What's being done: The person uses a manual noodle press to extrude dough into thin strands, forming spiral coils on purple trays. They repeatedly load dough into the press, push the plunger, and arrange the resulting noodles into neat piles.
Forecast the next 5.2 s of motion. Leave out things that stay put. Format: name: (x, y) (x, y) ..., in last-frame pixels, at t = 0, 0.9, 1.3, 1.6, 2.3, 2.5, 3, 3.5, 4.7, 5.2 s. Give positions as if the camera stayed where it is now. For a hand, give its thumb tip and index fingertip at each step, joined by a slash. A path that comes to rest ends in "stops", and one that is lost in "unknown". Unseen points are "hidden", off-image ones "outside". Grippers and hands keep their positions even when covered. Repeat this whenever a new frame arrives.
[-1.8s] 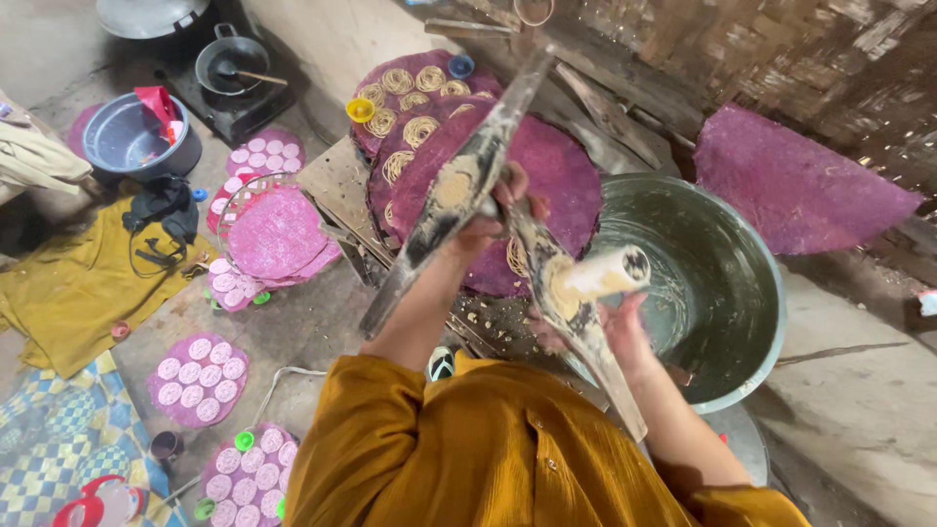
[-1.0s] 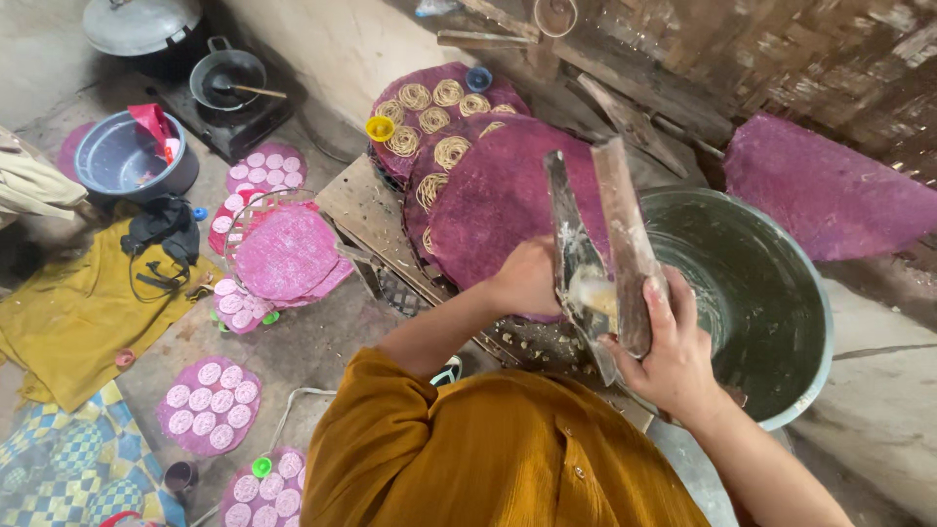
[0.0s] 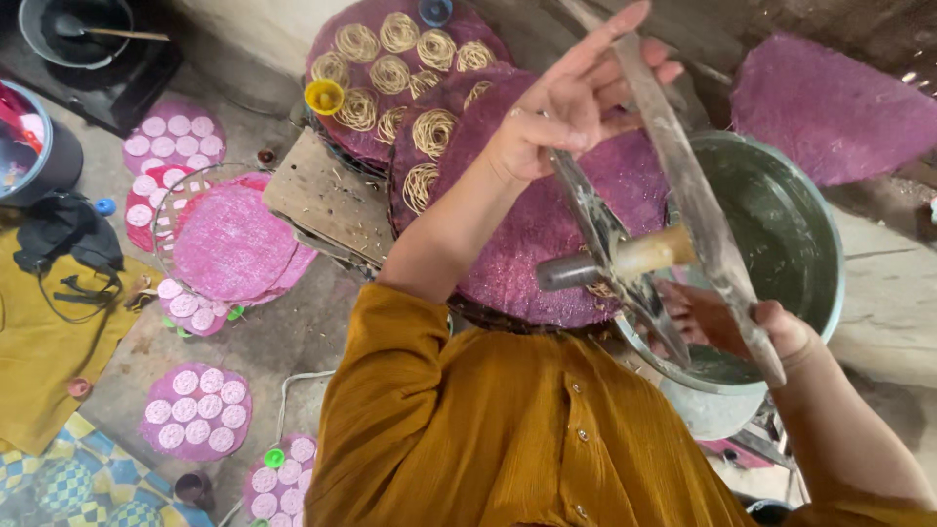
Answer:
noodle press barrel with dark handles: (615, 256) (591, 270) (570, 261) (585, 295) (540, 242) (519, 244) (503, 252) (477, 255) (546, 190) (530, 179)
wooden-handled press plunger: (700, 220) (653, 263) (631, 254) (636, 289) (592, 227) (565, 229) (549, 238) (524, 242) (589, 180) (583, 182)
left hand: (581, 141)/(631, 16) (491, 118)/(538, 121) (458, 108)/(507, 127) (500, 167)/(531, 176) (422, 65)/(484, 36) (389, 85)/(443, 51) (354, 94)/(408, 59) (321, 111)/(378, 73) (414, 33)/outside (394, 29)/outside
right hand: (775, 309)/(655, 286) (724, 349)/(677, 330) (700, 346)/(659, 320) (705, 376)/(673, 349) (656, 289)/(618, 285) (636, 286)/(611, 293) (631, 298)/(605, 285) (606, 307)/(587, 297) (660, 233)/(658, 249) (653, 236)/(653, 240)

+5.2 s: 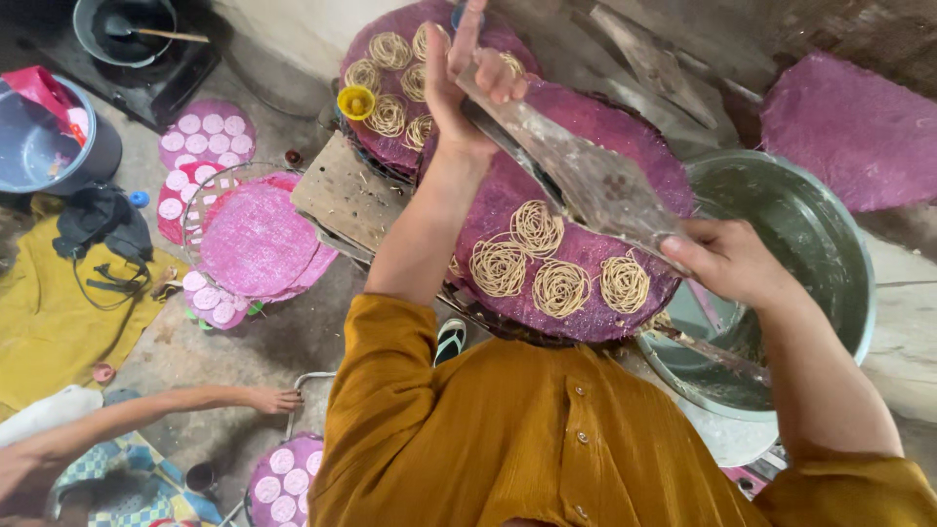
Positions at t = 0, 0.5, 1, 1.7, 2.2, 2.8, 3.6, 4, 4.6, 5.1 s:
noodle press barrel with dark handles: (548, 181) (552, 219) (605, 194) (609, 199) (597, 223) (651, 198) (773, 355) (709, 309) (643, 302) (646, 315)
wooden-handled press plunger: (600, 187) (603, 229) (647, 198) (658, 210) (637, 225) (689, 192) (876, 384) (909, 351) (777, 325) (771, 337)
wooden dough spatula: (706, 351) (706, 351) (706, 351) (706, 351) (706, 351) (706, 351) (706, 351) (706, 351) (681, 338) (687, 326)
left hand: (423, 32)/outside (462, 79)/(515, 54) (535, 21)/outside (534, 31)/(594, 6) (521, 59)/(577, 41) (611, 59)/(662, 86) (746, 346)/(737, 342) (713, 324)/(719, 300) (700, 318)/(703, 298) (701, 329)/(704, 313)
right hand: (668, 244)/(668, 247) (658, 284)/(653, 292) (698, 252)/(679, 278) (713, 265)/(706, 265) (686, 282)/(682, 276) (725, 282)/(705, 278) (864, 381)/(919, 350) outside (702, 354)/(703, 348) (709, 334)/(711, 321)

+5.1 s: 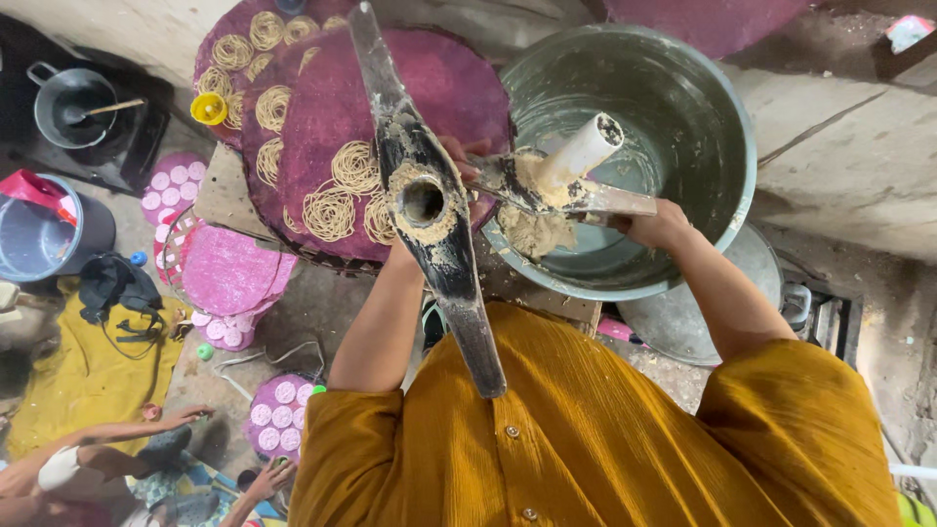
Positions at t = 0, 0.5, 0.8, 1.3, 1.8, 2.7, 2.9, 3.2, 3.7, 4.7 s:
noodle press barrel with dark handles: (422, 201) (425, 202) (422, 203) (371, 215) (507, 201) (507, 173) (516, 178) (510, 170) (522, 158) (490, 149)
wooden-handled press plunger: (553, 186) (552, 180) (548, 187) (446, 264) (482, 235) (498, 227) (500, 225) (501, 224) (556, 203) (539, 206)
wooden dough spatula: (589, 220) (579, 227) (579, 227) (640, 184) (617, 142) (616, 135) (613, 130) (594, 162) (570, 151) (581, 175)
left hand: (491, 200)/(474, 181) (491, 204)/(475, 181) (491, 207)/(470, 177) (406, 221)/(397, 202) (506, 202)/(501, 176) (489, 173)/(482, 160) (495, 178)/(490, 167) (494, 172)/(485, 164) (508, 147)/(502, 141) (492, 147)/(484, 131)
right hand: (600, 219)/(608, 207) (594, 233)/(590, 238) (603, 229)/(599, 237) (684, 205)/(668, 187) (690, 146)/(674, 103) (709, 133)/(725, 98) (665, 128)/(687, 109) (600, 184)/(563, 163) (618, 188)/(622, 164) (622, 195)/(631, 178)

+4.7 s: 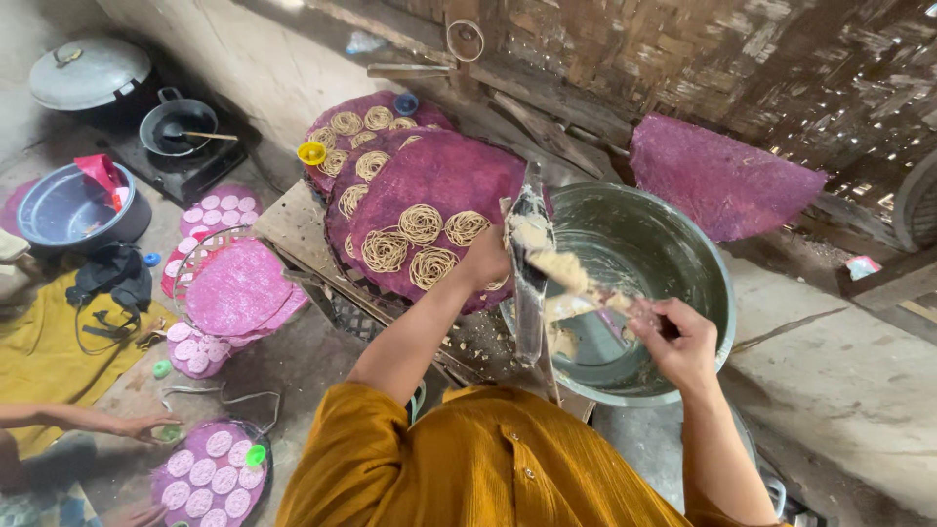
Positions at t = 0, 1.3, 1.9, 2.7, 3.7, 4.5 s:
noodle press barrel with dark handles: (529, 252) (434, 203) (498, 259) (354, 155) (508, 217) (552, 225)
wooden-handled press plunger: (556, 310) (545, 244) (543, 211) (508, 205) (529, 170) (584, 194)
wooden dough spatula: (600, 293) (603, 300) (593, 276) (605, 365) stops
left hand: (531, 250)/(527, 238) (485, 214)/(473, 185) (447, 223)/(511, 196) (422, 184)/(409, 148) (502, 237)/(508, 213) (485, 81)/(544, 61)
right hand: (632, 317)/(642, 306) (636, 326)/(646, 314) (613, 311)/(622, 299) (609, 312)/(586, 314) (516, 260)/(549, 182) (643, 265)/(596, 278)

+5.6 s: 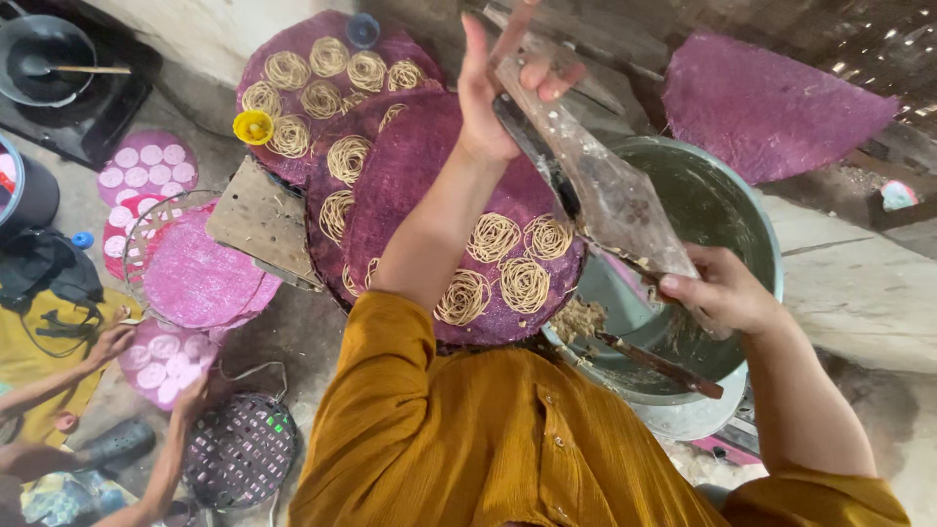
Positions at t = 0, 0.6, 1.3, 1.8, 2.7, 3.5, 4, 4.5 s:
noodle press barrel with dark handles: (564, 193) (578, 224) (563, 161) (554, 152) (561, 151) (468, 125) (467, 128) (490, 157)
wooden-handled press plunger: (615, 198) (624, 226) (606, 153) (604, 150) (606, 152) (517, 123) (511, 125) (529, 159)
left hand: (456, 25)/outside (504, 56)/(577, 40) outside outside outside outside outside (370, 21)/(433, 1)
right hand: (668, 283)/(660, 266) (672, 307)/(653, 297) (655, 211)/(646, 233) (652, 218)/(656, 231) (666, 220)/(646, 213) (583, 171)/(588, 181) (576, 177)/(587, 162) (589, 206)/(596, 191)

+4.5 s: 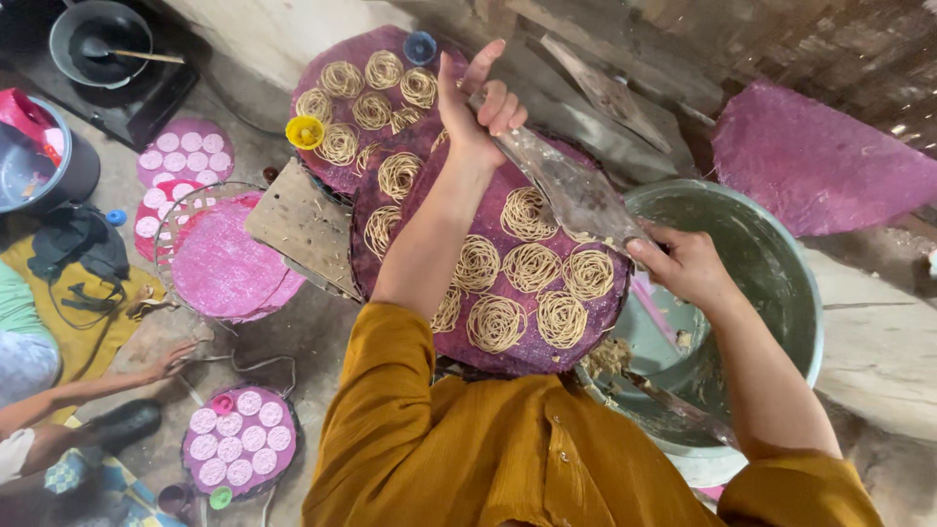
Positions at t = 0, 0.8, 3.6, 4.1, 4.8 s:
noodle press barrel with dark handles: (539, 187) (696, 257) (675, 315) (343, 204) (232, 306)
wooden-handled press plunger: (578, 193) (732, 239) (834, 355) (552, 188) (378, 202)
left hand: (439, 46)/(505, 33) (511, 184)/(539, 126) (660, 334)/(671, 297) (403, 205)/(394, 170) (245, 264)/(239, 238)
right hand: (632, 246)/(639, 229) (749, 360)/(713, 325) (908, 432)/(898, 432) (665, 199)/(653, 168) (534, 196)/(535, 171)

